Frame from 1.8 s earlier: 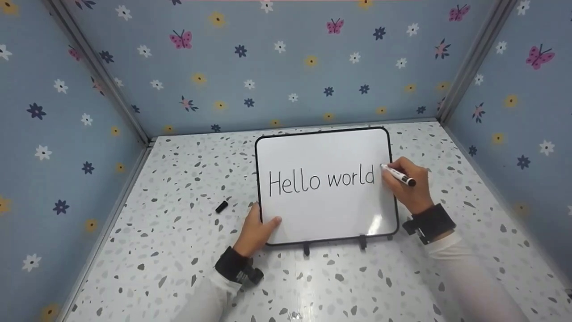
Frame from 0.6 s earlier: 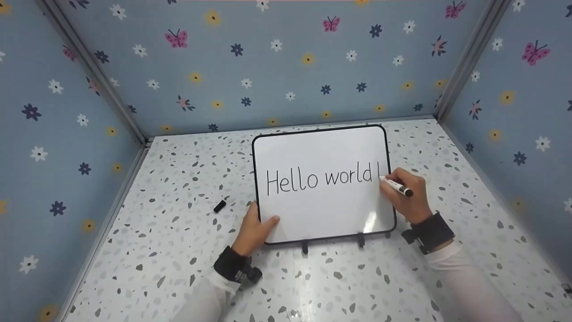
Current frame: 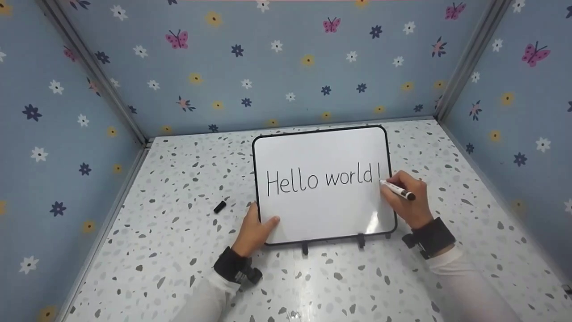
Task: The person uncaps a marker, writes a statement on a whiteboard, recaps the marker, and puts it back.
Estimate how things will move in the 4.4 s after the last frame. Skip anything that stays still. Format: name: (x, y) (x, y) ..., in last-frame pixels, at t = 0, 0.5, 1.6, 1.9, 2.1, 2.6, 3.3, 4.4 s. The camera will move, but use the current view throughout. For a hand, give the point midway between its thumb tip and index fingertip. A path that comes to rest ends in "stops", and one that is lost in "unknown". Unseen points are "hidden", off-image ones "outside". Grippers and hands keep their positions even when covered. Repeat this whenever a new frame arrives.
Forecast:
white marker with black end: (398, 190) (396, 190) (396, 192) (395, 194) (394, 196) (394, 198) (391, 202) (381, 210)
left hand: (265, 205) (265, 205) (265, 205) (265, 205) (265, 205) (263, 205) (218, 193) (213, 207)
right hand: (381, 181) (380, 183) (380, 184) (376, 185) (374, 186) (372, 190) (369, 195) (367, 206)

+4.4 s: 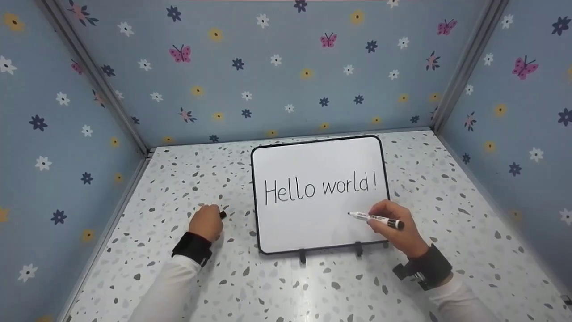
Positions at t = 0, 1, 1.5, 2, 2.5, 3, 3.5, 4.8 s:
white marker with black end: (377, 219) (358, 221) (349, 225) (345, 231) (341, 237) (333, 241) (333, 243) (382, 195)
black marker cap: (223, 215) (289, 213) (310, 225) (314, 232) (315, 237) (320, 241) (323, 244) (366, 181)
left hand: (212, 216) (282, 213) (303, 224) (310, 230) (311, 236) (313, 238) (313, 238) (287, 213)
right hand: (363, 215) (352, 219) (346, 225) (340, 229) (332, 235) (325, 239) (326, 240) (374, 196)

